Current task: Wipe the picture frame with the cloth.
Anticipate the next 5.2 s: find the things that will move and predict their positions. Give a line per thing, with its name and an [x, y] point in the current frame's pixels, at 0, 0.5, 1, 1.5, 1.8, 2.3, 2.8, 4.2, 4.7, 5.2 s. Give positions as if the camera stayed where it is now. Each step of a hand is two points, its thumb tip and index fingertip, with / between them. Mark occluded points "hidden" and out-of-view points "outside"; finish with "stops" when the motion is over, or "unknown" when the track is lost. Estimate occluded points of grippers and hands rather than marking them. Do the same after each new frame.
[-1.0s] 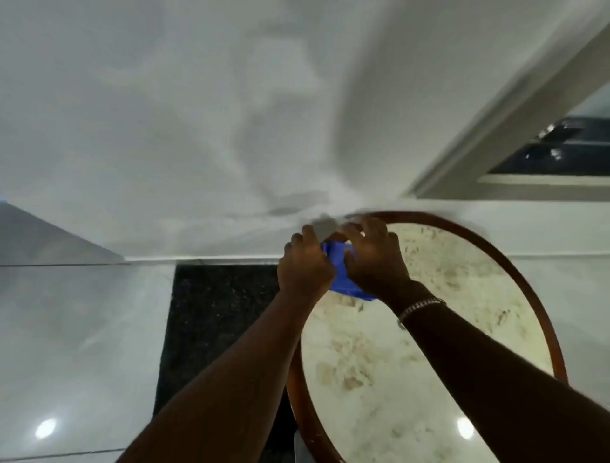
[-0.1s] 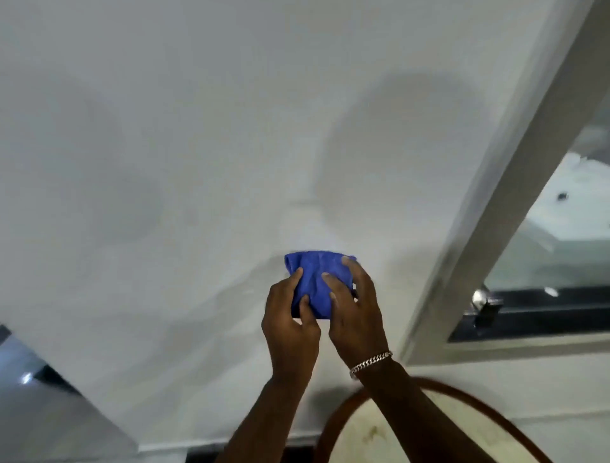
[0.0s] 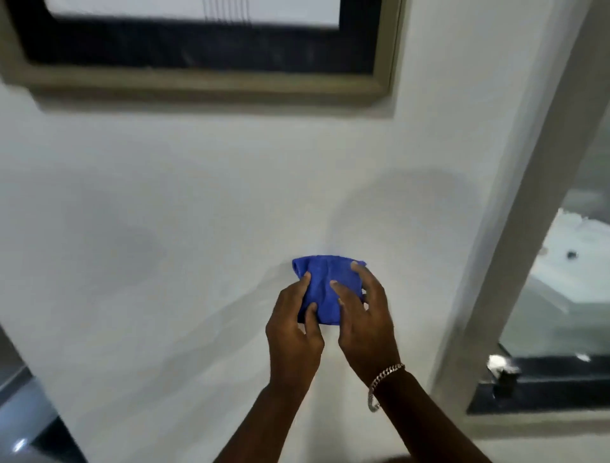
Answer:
blue cloth: [327, 285] [322, 74] [302, 62] [272, 60] [276, 71] [222, 80] [226, 75] [207, 75] [226, 71] [239, 74]
left hand: [311, 305]/[306, 277] [294, 91]/[297, 46] outside outside outside outside outside outside outside outside
right hand: [336, 301]/[333, 285] [336, 93]/[336, 74] [303, 53]/[331, 53] [275, 71]/[277, 37] [269, 69]/[282, 57] [200, 83]/[222, 66] [206, 73]/[231, 60] [181, 56]/[211, 55] [200, 57]/[221, 53] [229, 69]/[239, 60]

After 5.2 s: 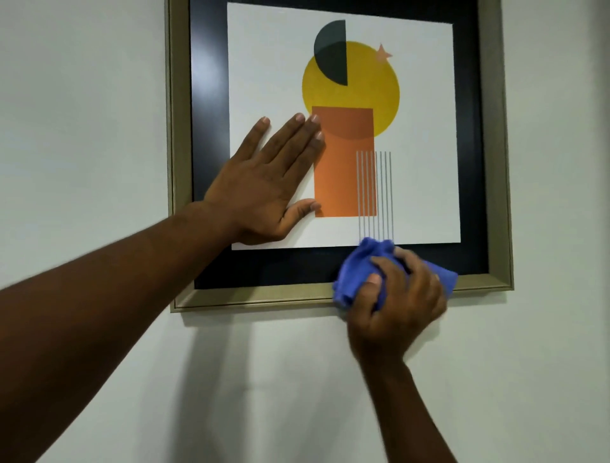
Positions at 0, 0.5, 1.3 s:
blue cloth: [383, 274] [290, 297] [392, 299]
left hand: [317, 199]/[315, 131] [314, 221]/[310, 157] [355, 319]/[348, 293]
right hand: [378, 272]/[376, 260] [284, 315]/[277, 285] [393, 308]/[424, 259]

